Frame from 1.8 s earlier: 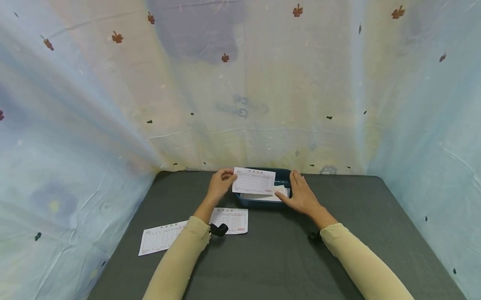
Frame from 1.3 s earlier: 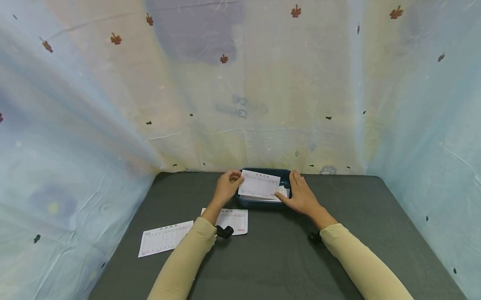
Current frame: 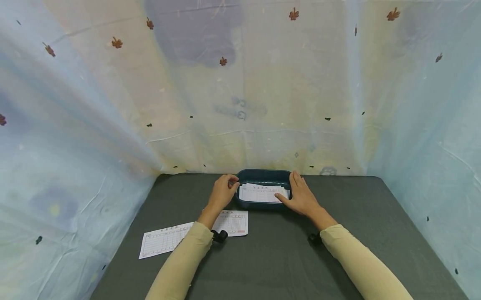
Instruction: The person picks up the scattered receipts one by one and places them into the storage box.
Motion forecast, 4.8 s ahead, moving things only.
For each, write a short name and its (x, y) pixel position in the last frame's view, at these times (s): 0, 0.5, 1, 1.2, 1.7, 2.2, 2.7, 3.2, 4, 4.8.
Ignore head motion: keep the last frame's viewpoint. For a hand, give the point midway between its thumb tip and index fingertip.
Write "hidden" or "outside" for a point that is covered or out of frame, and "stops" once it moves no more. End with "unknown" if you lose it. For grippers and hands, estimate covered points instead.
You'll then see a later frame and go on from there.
left hand: (235, 182) (222, 189) (213, 197) (210, 201) (205, 209) (206, 213) (206, 214) (205, 216) (204, 216) (202, 207)

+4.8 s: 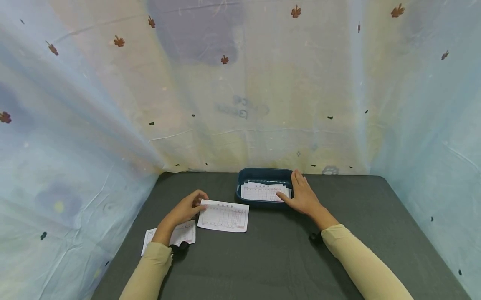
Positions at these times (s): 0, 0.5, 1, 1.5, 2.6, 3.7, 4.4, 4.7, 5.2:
white printed receipt: (223, 216) (219, 209) (216, 204) (217, 199) (234, 185) (254, 182) (262, 185) stops
left hand: (203, 205) (199, 195) (196, 189) (195, 184) (210, 173) (231, 170) (243, 172) (246, 174) (246, 177)

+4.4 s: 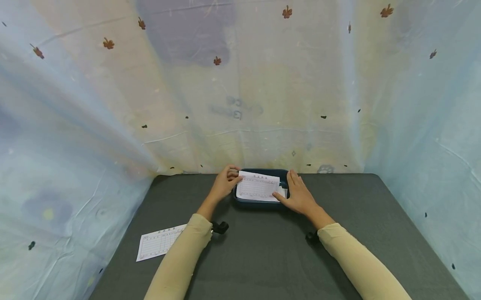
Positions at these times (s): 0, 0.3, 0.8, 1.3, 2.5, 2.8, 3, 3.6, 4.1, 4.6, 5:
left hand: (238, 174) (241, 175) (242, 178) (239, 179) (212, 194) (201, 200) (193, 202) (173, 211) (163, 222) (157, 229) (154, 237)

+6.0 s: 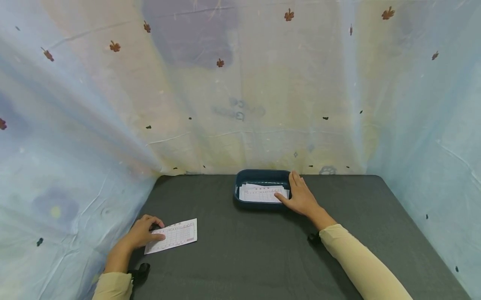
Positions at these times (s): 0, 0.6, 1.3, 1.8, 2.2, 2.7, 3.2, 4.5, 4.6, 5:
white printed receipt: (172, 235) (179, 232) (188, 221) (197, 207) (206, 197) (218, 186) (231, 183) (258, 185) (259, 186) (261, 189)
left hand: (160, 235) (165, 232) (176, 218) (182, 204) (190, 193) (202, 181) (217, 176) (248, 178) (249, 178) (251, 181)

